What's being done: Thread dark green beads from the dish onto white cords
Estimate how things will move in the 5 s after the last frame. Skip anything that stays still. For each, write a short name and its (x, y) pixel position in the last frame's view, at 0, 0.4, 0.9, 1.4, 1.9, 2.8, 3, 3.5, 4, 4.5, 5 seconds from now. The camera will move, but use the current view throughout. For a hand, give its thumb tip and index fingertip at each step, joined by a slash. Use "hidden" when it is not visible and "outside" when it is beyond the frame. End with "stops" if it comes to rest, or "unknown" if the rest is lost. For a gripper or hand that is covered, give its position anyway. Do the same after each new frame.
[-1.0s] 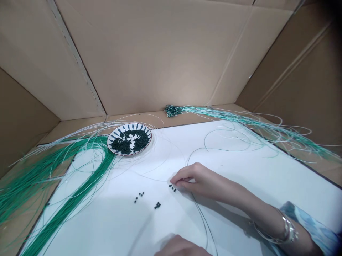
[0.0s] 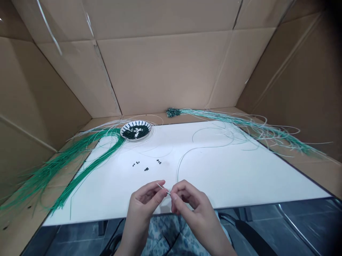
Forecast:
white and green cord pair: (178, 167) (184, 170) (192, 182) (194, 180) (193, 177) (192, 171) (186, 163) (182, 160) (184, 162) (179, 161) (177, 161)
small bunch of dark green beads: (147, 169) (147, 169) (147, 169) (147, 169) (147, 169) (147, 169) (147, 169) (150, 166) (162, 194) (152, 189) (148, 189)
left hand: (167, 188)/(164, 184) (172, 198)/(165, 190) (178, 219)/(162, 194) (180, 227)/(162, 206) (143, 174)/(145, 169) (147, 167)/(146, 170) (146, 169)/(148, 171) (151, 169)/(152, 171) (164, 192)/(162, 192) (154, 187)/(154, 186) (151, 188)/(152, 188)
right hand: (169, 191)/(171, 201) (174, 203)/(173, 212) (178, 226)/(182, 232) (181, 228)/(177, 229) (204, 206)/(203, 216) (196, 199)/(198, 207) (192, 185)/(195, 195) (193, 179)/(195, 193) (170, 196)/(175, 201) (159, 192)/(160, 196) (158, 192)/(157, 198)

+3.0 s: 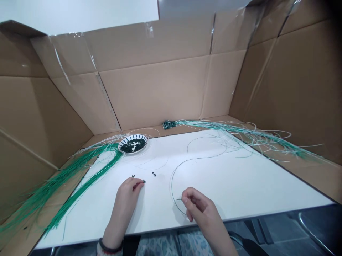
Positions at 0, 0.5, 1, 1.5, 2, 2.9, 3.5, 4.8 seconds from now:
white and green cord pair: (174, 173) (172, 170) (170, 172) (165, 171) (163, 171) (169, 181) stops
small bunch of dark green beads: (144, 181) (144, 179) (151, 205) (139, 199) (135, 199) (136, 217) (135, 220) (140, 225)
left hand: (141, 182)/(144, 184) (145, 182)/(147, 184) (152, 203)/(152, 204) (141, 197)/(143, 197) (136, 197)/(140, 199) (140, 215)/(141, 212) (139, 218)/(141, 215) (146, 223)/(144, 223)
right hand: (179, 194)/(184, 205) (181, 189)/(185, 204) (157, 206)/(161, 211) (147, 202)/(147, 206) (146, 202)/(143, 207) (149, 219)/(145, 227) (148, 223)/(145, 232) (152, 228)/(149, 233)

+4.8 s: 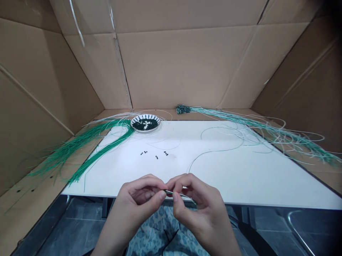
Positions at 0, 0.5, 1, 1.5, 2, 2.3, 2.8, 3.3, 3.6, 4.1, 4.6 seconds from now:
small bunch of dark green beads: (165, 191) (165, 188) (165, 186) (166, 187) (166, 187) (167, 188) (168, 191) (172, 184) (172, 189) stops
left hand: (172, 191)/(168, 191) (172, 187)/(170, 190) (171, 184)/(169, 184) (173, 185)/(169, 185) (174, 185)/(169, 184) (173, 187)/(169, 185) (174, 190)/(169, 190) (171, 180)/(163, 174) (170, 182)/(163, 178) (166, 182)/(160, 176) (168, 183)/(160, 177)
right hand: (174, 196)/(172, 200) (174, 186)/(173, 193) (174, 189)/(174, 195) (175, 190)/(175, 196) (176, 190)/(175, 197) (176, 192)/(175, 199) (169, 193)/(169, 200) (174, 183)/(174, 192) (173, 188)/(175, 198) (171, 191)/(172, 201) (171, 191)/(171, 201)

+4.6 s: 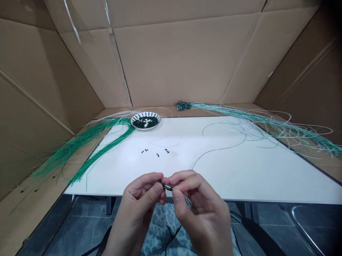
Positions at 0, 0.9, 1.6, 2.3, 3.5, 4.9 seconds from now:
small bunch of dark green beads: (170, 188) (172, 189) (171, 188) (172, 189) (170, 186) (164, 178)
left hand: (168, 182)/(160, 176) (173, 181)/(163, 177) (169, 186)/(161, 178) (167, 187)/(164, 179) (165, 186)/(169, 182) (162, 179)/(162, 174)
right hand: (172, 189)/(172, 200) (171, 190)/(176, 199) (175, 193)/(176, 200) (175, 193)/(178, 199) (176, 187)/(172, 191) (167, 179)/(167, 187)

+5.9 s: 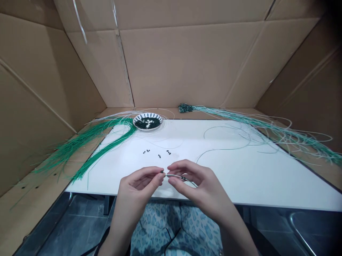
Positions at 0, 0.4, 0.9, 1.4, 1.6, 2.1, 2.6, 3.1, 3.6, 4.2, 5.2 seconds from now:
white and green cord pair: (201, 156) (202, 157) (201, 159) (202, 159) (202, 159) (202, 159) (199, 158) (202, 154) (205, 146) (195, 150) (192, 148)
small bunch of dark green beads: (184, 178) (192, 185) (193, 190) (194, 189) (194, 189) (193, 189) (189, 187) (192, 186) (205, 169) (193, 171) (197, 168)
left hand: (164, 175)/(163, 171) (165, 180)/(165, 178) (166, 183)/(168, 181) (167, 184)/(170, 183) (166, 183)/(169, 184) (166, 184)/(169, 186) (165, 180)/(169, 182) (165, 178)/(168, 177) (156, 156)/(163, 158) (160, 155)/(162, 158) (162, 159)/(163, 163)
right hand: (169, 177)/(169, 173) (171, 177)/(174, 182) (170, 184)/(173, 188) (172, 185)/(174, 189) (174, 185)/(174, 190) (172, 184)/(172, 188) (168, 182)/(168, 187) (177, 180)/(176, 184) (191, 162)/(192, 169) (183, 168)/(184, 171) (187, 158)/(187, 168)

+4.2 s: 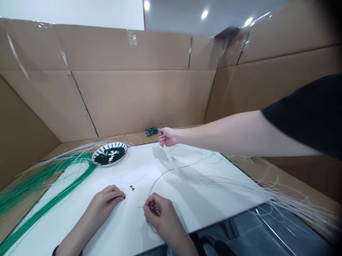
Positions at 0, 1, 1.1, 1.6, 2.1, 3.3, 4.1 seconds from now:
white and green cord pair: (155, 182) (152, 180) (153, 179) (151, 172) (142, 174) (136, 177) (138, 177)
small bunch of dark green beads: (154, 209) (157, 204) (160, 202) (149, 198) (138, 198) (131, 203) (133, 206)
pair of dark green beads: (125, 197) hidden hidden (128, 194) (118, 194) (113, 200) (117, 200)
left hand: (122, 196)/(126, 199) (125, 200)/(127, 205) (127, 201)/(128, 205) (129, 193)/(130, 202) (120, 194)/(122, 198) (112, 206)/(116, 201) (111, 208)/(118, 200)
right hand: (144, 208)/(145, 212) (145, 195)/(150, 206) (146, 194)/(151, 204) (134, 195)/(139, 198) (127, 198)/(128, 200) (123, 203)/(119, 206) (124, 204)/(122, 207)

